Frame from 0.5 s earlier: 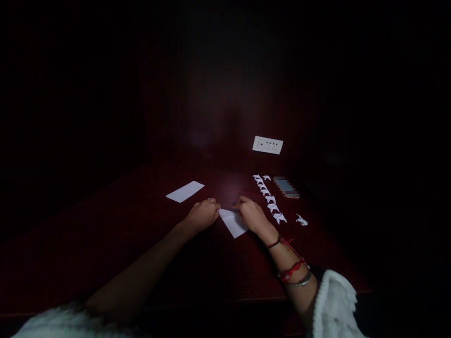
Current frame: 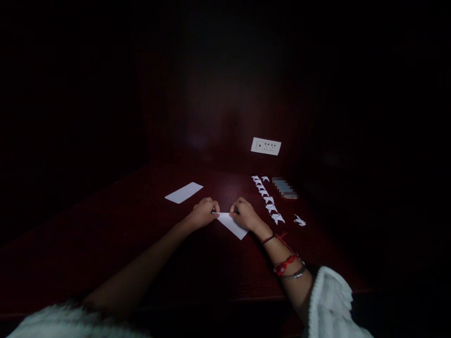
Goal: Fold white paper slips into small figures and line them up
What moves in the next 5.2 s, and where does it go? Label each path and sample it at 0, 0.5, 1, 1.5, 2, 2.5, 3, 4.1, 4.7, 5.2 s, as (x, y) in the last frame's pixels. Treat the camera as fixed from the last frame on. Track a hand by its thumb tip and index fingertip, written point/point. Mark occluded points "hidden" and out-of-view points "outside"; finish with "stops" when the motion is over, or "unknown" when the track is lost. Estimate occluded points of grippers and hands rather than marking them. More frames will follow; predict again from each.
white paper slip: (233, 225) (235, 223) (230, 216) (232, 219) (239, 212) (234, 218) (232, 211) (226, 215) stops
left hand: (218, 214)/(218, 213) (225, 209)/(225, 211) (215, 202)/(215, 204) (221, 206)/(222, 207) (206, 199)/(207, 200) (219, 212)/(224, 210) (222, 217)/(227, 215) (222, 216)/(227, 213) (222, 216)/(231, 212) (222, 216)/(231, 212)
right hand: (231, 214)/(231, 213) (229, 210)/(228, 211) (242, 206)/(240, 206) (234, 206)/(232, 207) (242, 202)/(241, 203) (239, 210)/(237, 208) (244, 208)/(238, 202) (236, 218)/(231, 220) stops

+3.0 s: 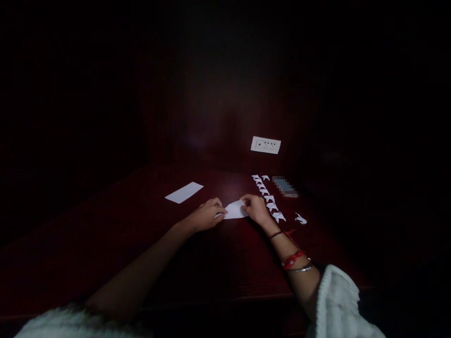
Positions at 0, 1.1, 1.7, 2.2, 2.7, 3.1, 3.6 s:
left hand: (225, 217)/(230, 214) (225, 215)/(230, 213) (224, 216)/(233, 212) (225, 216)/(233, 211) (225, 216)/(228, 203) (226, 216)/(233, 210) (225, 216)/(233, 209)
right hand: (246, 207)/(240, 202) (239, 217)/(234, 219) (237, 218)/(233, 218) (236, 218)/(233, 219) (238, 218)/(234, 219) (239, 217)/(234, 219) (238, 214)/(232, 212)

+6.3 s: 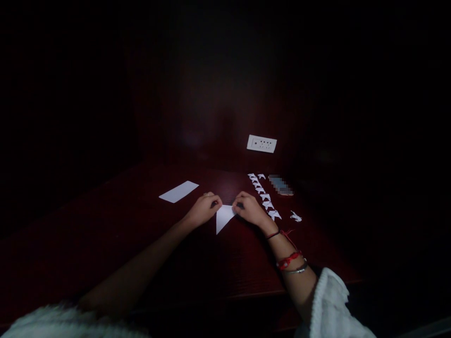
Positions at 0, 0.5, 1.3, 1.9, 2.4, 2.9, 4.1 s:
white paper slip: (224, 216) (223, 214) (225, 216) (229, 208) (226, 206) (230, 215) (235, 217)
left hand: (221, 204)/(222, 207) (222, 202)/(223, 203) (224, 205)/(226, 206) (212, 194)/(214, 195) (221, 203)/(221, 205) (225, 218)/(231, 213) (224, 220)/(231, 218)
right hand: (235, 206)/(232, 207) (238, 206)/(236, 207) (235, 205)/(232, 208) (243, 201)/(240, 203) (241, 203)/(237, 205) (240, 209)/(237, 203) (234, 211)/(230, 210)

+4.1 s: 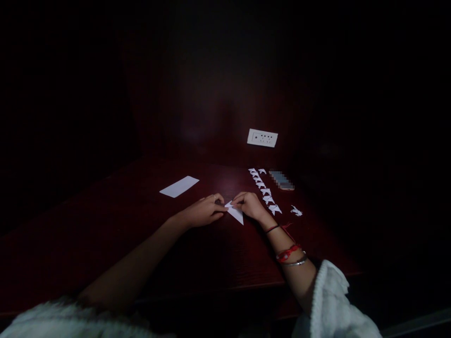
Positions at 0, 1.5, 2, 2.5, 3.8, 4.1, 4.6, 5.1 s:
white paper slip: (235, 212) (228, 214) (224, 200) (226, 211) (226, 220) (226, 220) (224, 215) (224, 215)
left hand: (224, 215)/(231, 213) (223, 213)/(223, 207) (220, 200)/(223, 202) (223, 210)/(227, 209) (223, 216)/(224, 215) (225, 217)/(227, 211) (224, 211)/(226, 209) (223, 210)/(227, 207)
right hand: (235, 206)/(230, 205) (235, 208)/(230, 195) (238, 197)/(234, 197) (236, 205)/(233, 200) (237, 213)/(235, 210) (238, 216)/(235, 212) (236, 208)/(234, 208) (237, 207)/(232, 206)

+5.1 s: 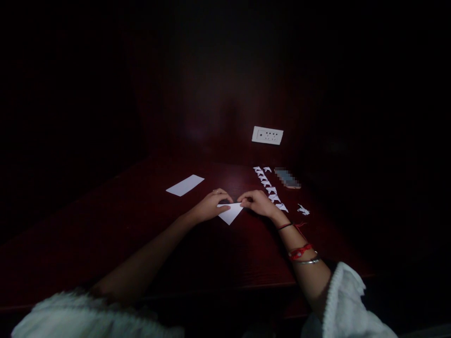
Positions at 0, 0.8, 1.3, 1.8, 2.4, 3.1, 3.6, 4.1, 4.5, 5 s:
white paper slip: (230, 212) (236, 215) (237, 215) (237, 215) (237, 212) (237, 212) (237, 211) (236, 211) (235, 212) (239, 207)
left hand: (229, 208)/(233, 205) (236, 212)/(242, 209) (236, 211)/(243, 210) (236, 212)/(244, 211) (232, 213)/(243, 211) (230, 212)/(244, 212) (233, 210)/(242, 210) (232, 209)/(240, 210) (237, 214)/(239, 212) (237, 205)/(239, 209)
right hand: (243, 204)/(238, 203) (248, 207)/(244, 209) (251, 207)/(245, 210) (252, 210)/(242, 210) (253, 213)/(242, 212) (252, 215)/(243, 216) (250, 215)/(242, 214) (250, 215)/(242, 214) (249, 217)/(243, 212) (246, 209)/(241, 205)

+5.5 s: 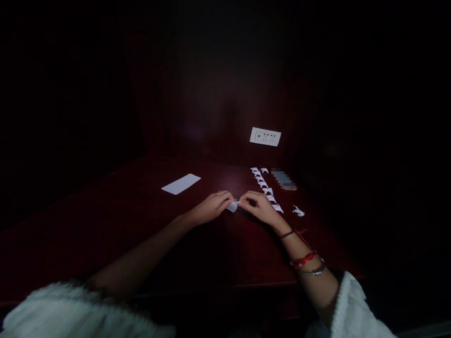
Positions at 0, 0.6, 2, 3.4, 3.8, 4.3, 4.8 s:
left hand: (232, 201)/(233, 206) (236, 202)/(236, 205) (231, 191)/(231, 195) (233, 196)/(235, 198) (232, 196)/(234, 199) (233, 197)/(235, 200) (235, 200)/(236, 201)

